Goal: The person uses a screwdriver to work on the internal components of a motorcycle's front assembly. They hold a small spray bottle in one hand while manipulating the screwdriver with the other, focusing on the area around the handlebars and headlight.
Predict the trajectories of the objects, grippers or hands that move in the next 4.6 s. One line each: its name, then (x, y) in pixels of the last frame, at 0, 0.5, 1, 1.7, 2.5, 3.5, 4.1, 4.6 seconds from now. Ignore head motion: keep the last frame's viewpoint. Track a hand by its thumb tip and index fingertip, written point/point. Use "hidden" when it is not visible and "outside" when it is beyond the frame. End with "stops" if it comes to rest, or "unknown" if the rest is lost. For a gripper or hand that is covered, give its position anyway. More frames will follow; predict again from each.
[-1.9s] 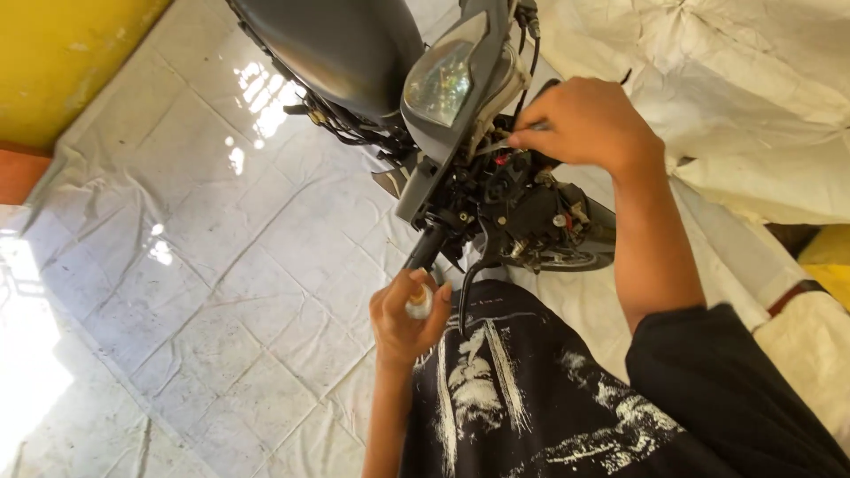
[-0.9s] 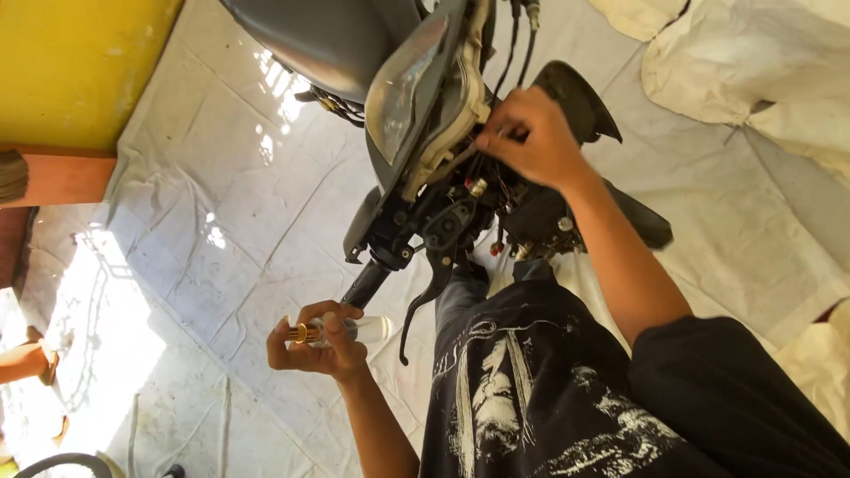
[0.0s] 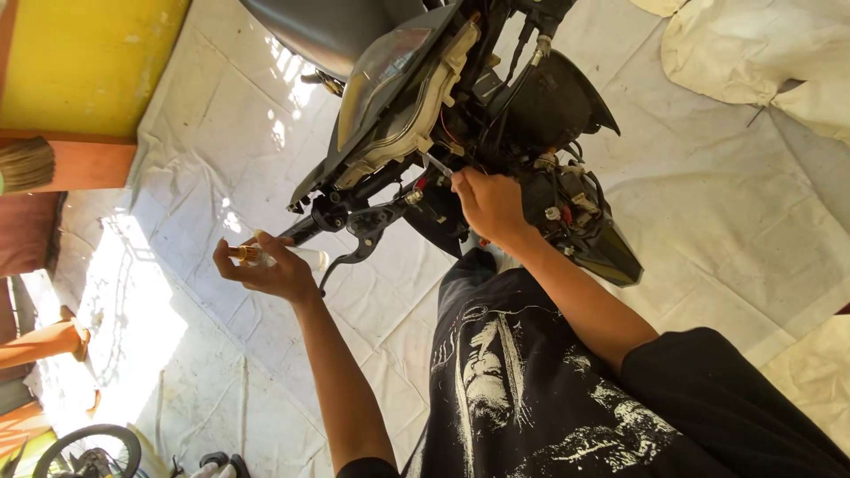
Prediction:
small clear spray bottle with gold top: (275, 258) (309, 280) (432, 221) (430, 221) (435, 222) (424, 259) (424, 266) (406, 275)
thin metal screwdriver-like tool: (444, 169) (445, 169) (451, 166) (455, 164) (442, 159) (442, 146) (447, 148) (450, 152)
left hand: (258, 234)/(224, 241) (318, 244)/(286, 256) (443, 201)/(429, 194) (444, 199)/(425, 194) (449, 200)/(423, 195) (440, 244)/(409, 224) (448, 268)/(424, 231) (428, 276)/(405, 241)
right hand: (454, 173)/(463, 198) (459, 186)/(462, 194) (462, 183)/(464, 185) (465, 179)/(459, 182) (457, 177)/(454, 189) (453, 163)/(453, 178) (455, 162)/(451, 180) (456, 173)/(455, 189)

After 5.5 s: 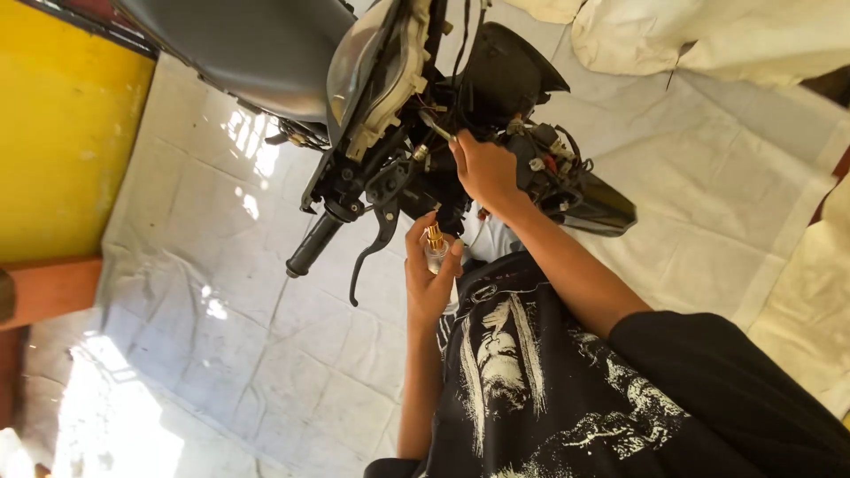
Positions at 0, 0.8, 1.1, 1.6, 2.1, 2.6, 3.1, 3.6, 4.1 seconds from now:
small clear spray bottle with gold top: (437, 246) (473, 232) (471, 222) (460, 215) (467, 217) (474, 228) (471, 236) (495, 200) (475, 176)
thin metal screwdriver-like tool: (441, 131) (440, 112) (436, 110) (437, 102) (451, 108) (440, 87) (438, 54) (443, 81) (442, 50)
left hand: (458, 244)/(433, 215) (496, 226)/(474, 200) (492, 217)/(470, 192) (479, 203)/(451, 180) (485, 208)/(459, 182) (494, 220)/(464, 196) (488, 223)/(458, 205) (509, 182)/(482, 174) (484, 159)/(462, 151)
right hand: (454, 144)/(464, 147) (453, 114)/(450, 142) (447, 112)/(451, 142) (452, 109)/(461, 125) (461, 113)/(477, 130) (445, 86)/(473, 99) (453, 47)/(476, 61) (456, 75)/(480, 83) (454, 50)/(486, 76)

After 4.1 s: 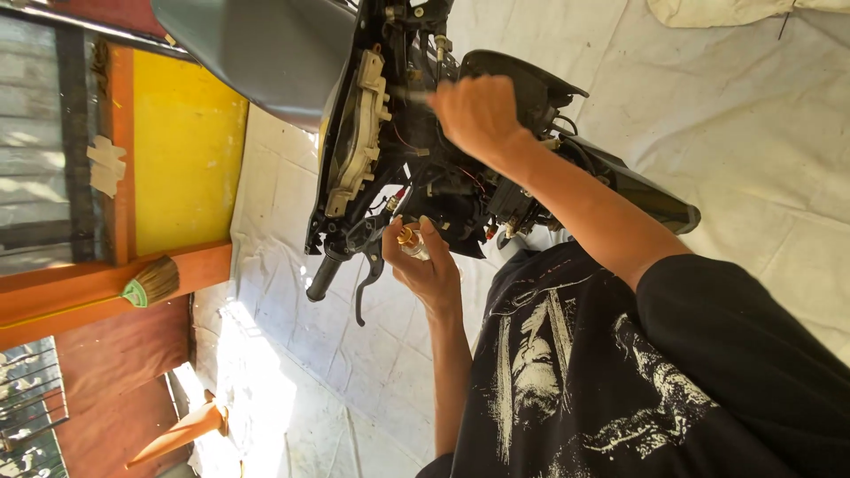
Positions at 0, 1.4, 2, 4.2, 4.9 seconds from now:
small clear spray bottle with gold top: (413, 242) (418, 277) (427, 278) (436, 281) (437, 277)
left hand: (425, 223)/(397, 222) (432, 259)/(398, 254) (443, 263)/(411, 256) (450, 259)/(419, 248) (457, 266)/(424, 253)
right hand: (429, 93)/(466, 111) (428, 96)/(462, 109) (430, 62)/(443, 48) unknown

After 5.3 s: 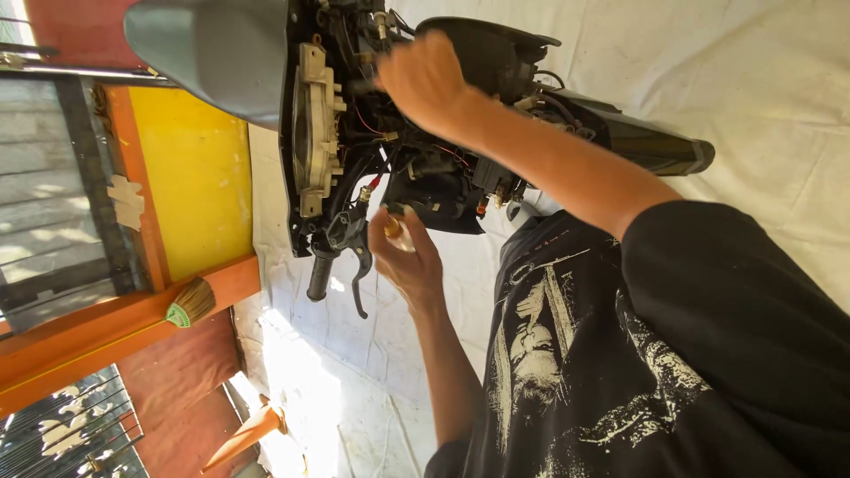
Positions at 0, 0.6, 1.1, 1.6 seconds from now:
small clear spray bottle with gold top: (398, 235) (363, 217) (386, 264) (401, 289)
thin metal screwdriver-like tool: (368, 85) (363, 120) (347, 148) (342, 161)
left hand: (406, 213)/(380, 214) (361, 190)/(336, 187) (386, 233)/(355, 229) (389, 264)/(356, 263)
right hand: (374, 74)/(408, 78) (376, 148)/(385, 160) (355, 160)/(359, 175) (348, 168)/(343, 192)

